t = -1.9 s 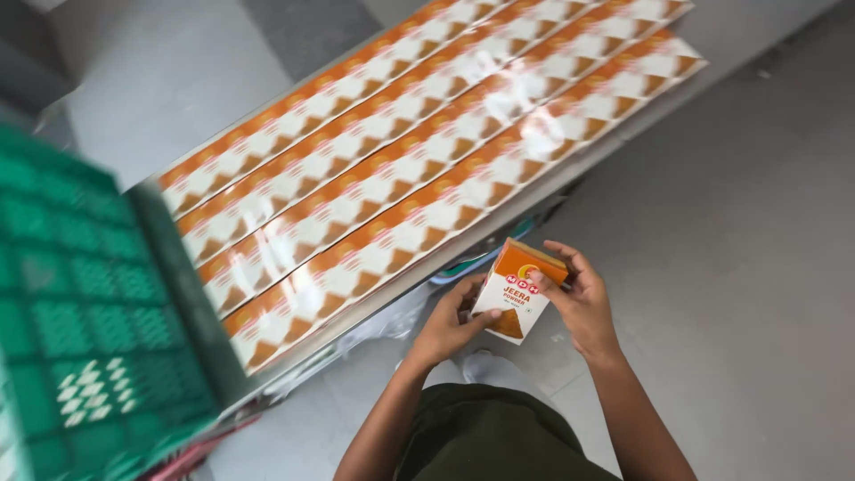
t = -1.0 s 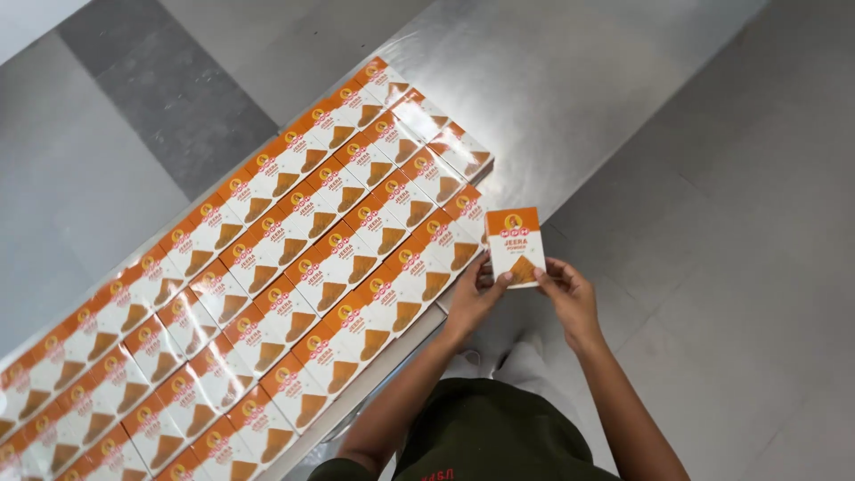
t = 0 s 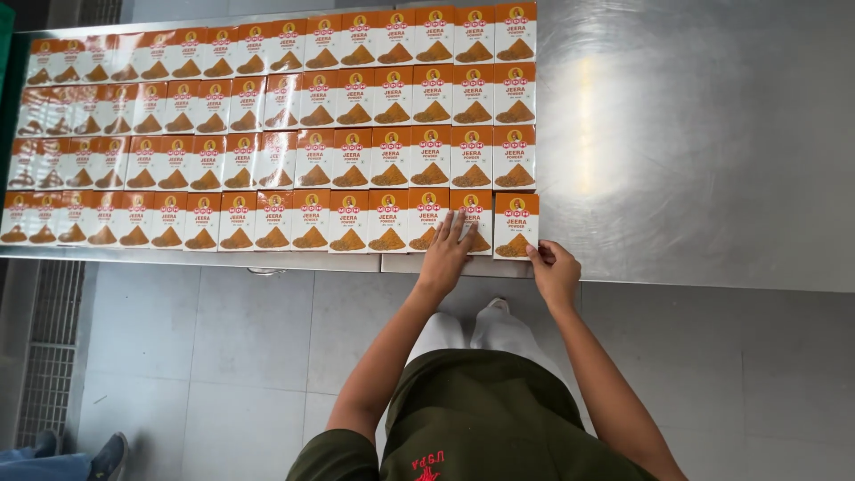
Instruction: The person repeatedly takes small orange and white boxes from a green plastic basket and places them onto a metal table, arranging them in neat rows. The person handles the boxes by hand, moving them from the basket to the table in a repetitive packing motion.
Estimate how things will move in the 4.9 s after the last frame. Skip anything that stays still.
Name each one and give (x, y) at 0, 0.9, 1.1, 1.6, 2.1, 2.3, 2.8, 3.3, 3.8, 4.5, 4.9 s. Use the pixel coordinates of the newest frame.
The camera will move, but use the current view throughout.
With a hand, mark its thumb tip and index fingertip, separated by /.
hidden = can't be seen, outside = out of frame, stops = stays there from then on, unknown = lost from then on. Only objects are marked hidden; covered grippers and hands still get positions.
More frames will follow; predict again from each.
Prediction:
left hand: (468, 253)/(475, 221) (468, 251)/(475, 216) (468, 261)/(471, 224) (395, 314)/(392, 292) (234, 366)/(226, 353) (188, 367)/(180, 357) (50, 324)/(39, 315) outside outside outside outside
right hand: (528, 246)/(537, 243) (526, 236)/(537, 234) (524, 239)/(540, 235) (464, 248)/(477, 241) (264, 298)/(272, 286) (207, 294)/(212, 283) (61, 261)/(63, 251) outside outside outside outside

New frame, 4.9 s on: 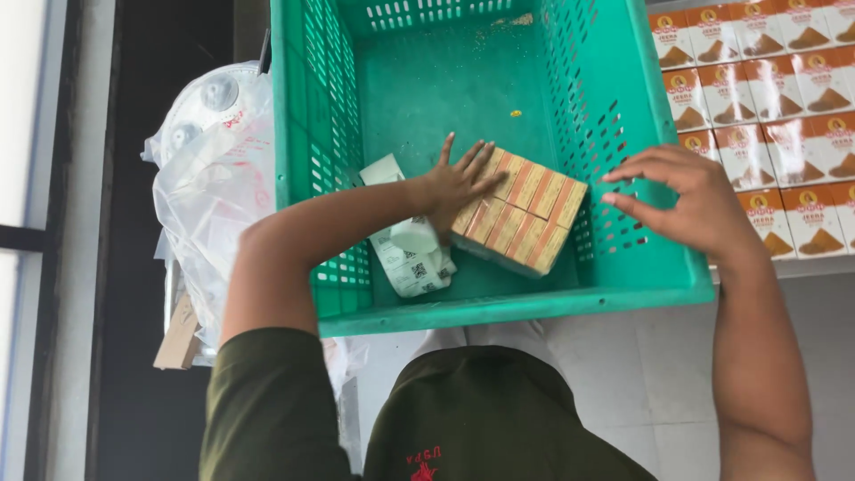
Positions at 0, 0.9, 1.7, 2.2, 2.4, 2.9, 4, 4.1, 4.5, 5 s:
plastic-wrapped pack of jeera boxes: (518, 211) (469, 161) (518, 165) (519, 157) (512, 156) (510, 161) (514, 161) (513, 160) (513, 162) (515, 148)
left hand: (443, 247)/(506, 174) (473, 191)/(485, 145) (526, 160)/(541, 136) (523, 134)/(510, 138) (517, 136)/(501, 143) (527, 142)/(521, 159) (512, 113)/(490, 92) (511, 110)/(488, 86) (497, 110)/(486, 95) (505, 137)/(475, 136)
right hand: (608, 204)/(609, 183) (605, 203)/(605, 185) (595, 196)/(598, 175) (543, 160)/(566, 141) (526, 142)/(555, 129) (527, 125)/(536, 113) (516, 111)/(513, 118) (517, 111)/(514, 118) (515, 112)/(514, 117) (515, 106)/(508, 112)

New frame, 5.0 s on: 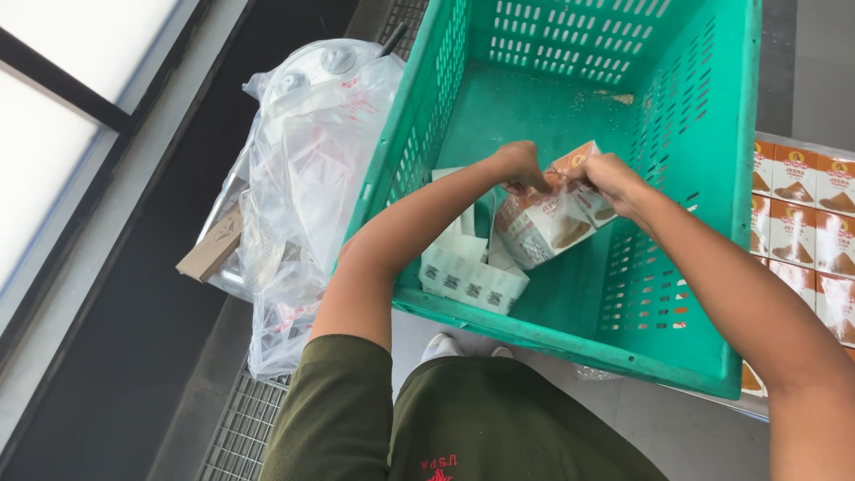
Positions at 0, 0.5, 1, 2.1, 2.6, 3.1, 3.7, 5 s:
plastic-wrapped pack of jeera boxes: (556, 208) (562, 205) (560, 214) (554, 192) (565, 188) (556, 189) (571, 196) (540, 215)
orange and white jeera powder box: hidden hidden hidden (545, 198) (553, 189) (551, 190) (548, 180) (661, 192)
left hand: (551, 195)/(525, 186) (559, 188)/(530, 175) (559, 182)/(537, 171) (557, 175)/(545, 163) (539, 162)/(521, 163) (517, 185)/(520, 160) (516, 152)/(540, 121) (613, 203)/(616, 170)
right hand: (568, 172)/(560, 175) (559, 175)/(553, 184) (567, 170)/(565, 179) (582, 206)/(595, 211) (598, 132)/(605, 126) (602, 192)/(599, 159) (600, 203)/(612, 180) (622, 260)/(706, 177)

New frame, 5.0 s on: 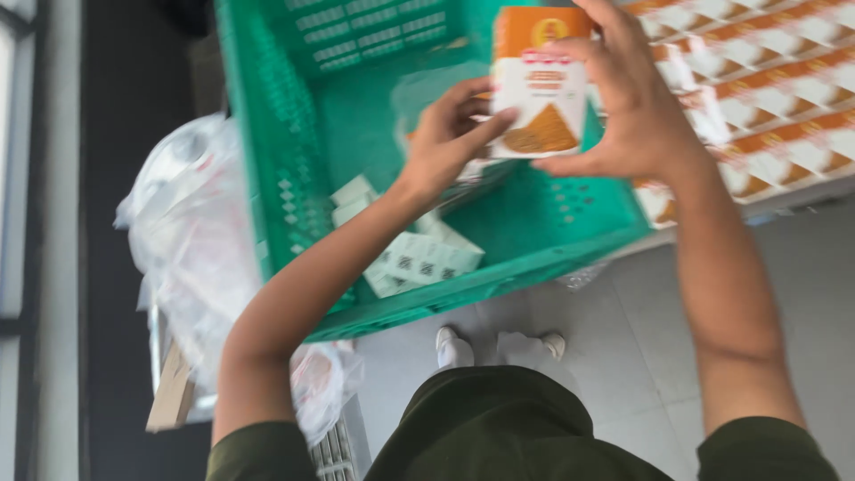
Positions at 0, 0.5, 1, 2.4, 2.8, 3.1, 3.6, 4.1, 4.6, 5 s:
orange and white jeera powder box: (540, 83) (747, 264) outside outside outside outside outside outside outside hidden
left hand: (508, 116)/(499, 88) (694, 295)/(693, 249) outside outside outside outside outside outside outside outside
right hand: (543, 160)/(562, 48) (817, 374)/(845, 323) outside outside outside outside outside outside outside outside

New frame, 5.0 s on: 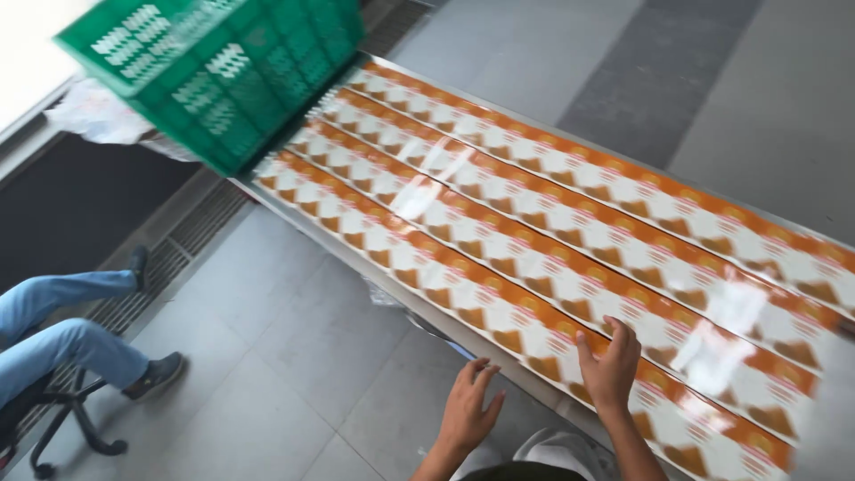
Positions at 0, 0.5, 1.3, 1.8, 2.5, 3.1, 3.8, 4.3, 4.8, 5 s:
orange and white jeera powder box: hidden hidden (193, 28) (322, 105) (266, 50) (111, 45) (335, 347) (517, 394) (810, 408) (829, 374)
left hand: (503, 392)/(498, 364) (354, 329)/(345, 309) (185, 60)/(185, 46) (314, 94)/(317, 83) (266, 55)/(256, 25) (83, 18)/(91, 9) (346, 318)/(364, 303) (535, 374)/(545, 353) (652, 393)/(666, 358) (664, 386)/(666, 354)
right hand: (581, 334)/(609, 317) (436, 268)/(452, 247) (237, 91)/(243, 79) (180, 77)/(193, 71) (177, 71)/(188, 67) (168, 104)/(187, 96) (333, 372)/(359, 367) (522, 433)/(540, 428) (821, 443)/(829, 447) (843, 398)/outside

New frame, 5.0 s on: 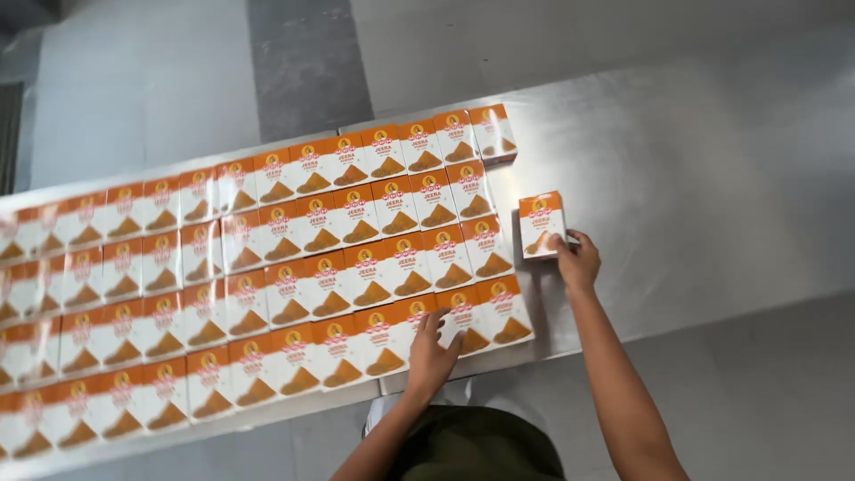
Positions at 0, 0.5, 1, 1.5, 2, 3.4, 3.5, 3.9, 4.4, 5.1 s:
orange and white jeera powder box: (541, 224) (532, 182) (536, 179) (535, 179) (529, 178) hidden hidden hidden hidden hidden
left hand: (464, 333)/(449, 307) (486, 185)/(480, 165) (477, 134)/(473, 111) (490, 131)/(502, 102) (490, 142)/(498, 107) outside outside outside outside outside
right hand: (556, 234)/(566, 232) (547, 193)/(556, 200) (551, 191)/(558, 198) (547, 190)/(556, 199) (545, 190)/(555, 198) (77, 431)/(73, 406) (9, 422)/(8, 400) outside outside outside

